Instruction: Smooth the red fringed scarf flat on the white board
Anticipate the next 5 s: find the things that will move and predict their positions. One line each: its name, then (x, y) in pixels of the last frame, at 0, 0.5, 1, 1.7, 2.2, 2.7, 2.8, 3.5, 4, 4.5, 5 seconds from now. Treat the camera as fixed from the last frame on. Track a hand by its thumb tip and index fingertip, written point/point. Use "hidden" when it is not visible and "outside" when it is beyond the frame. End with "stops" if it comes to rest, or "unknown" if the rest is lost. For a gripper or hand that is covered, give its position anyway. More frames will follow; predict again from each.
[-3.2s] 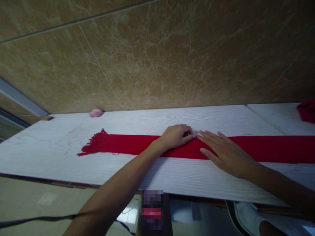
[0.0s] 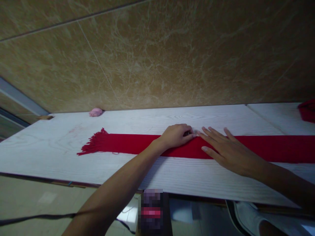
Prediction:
right hand: (202, 148)/(196, 133) (208, 146)/(201, 132) (209, 146)/(202, 132) (212, 146)/(204, 133) stops

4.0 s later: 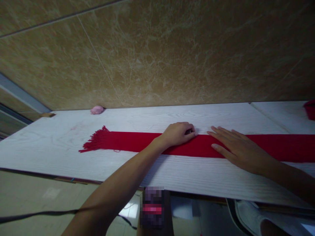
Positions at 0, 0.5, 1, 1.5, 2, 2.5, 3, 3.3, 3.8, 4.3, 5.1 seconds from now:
right hand: (213, 146)/(206, 134) (213, 146)/(206, 134) (213, 146)/(205, 133) (213, 146)/(205, 133) (213, 146)/(204, 132) (213, 145)/(205, 133) (213, 146)/(205, 133) (213, 146)/(206, 134) (213, 146)/(206, 134) (212, 146)/(205, 134) (205, 147)/(198, 134)

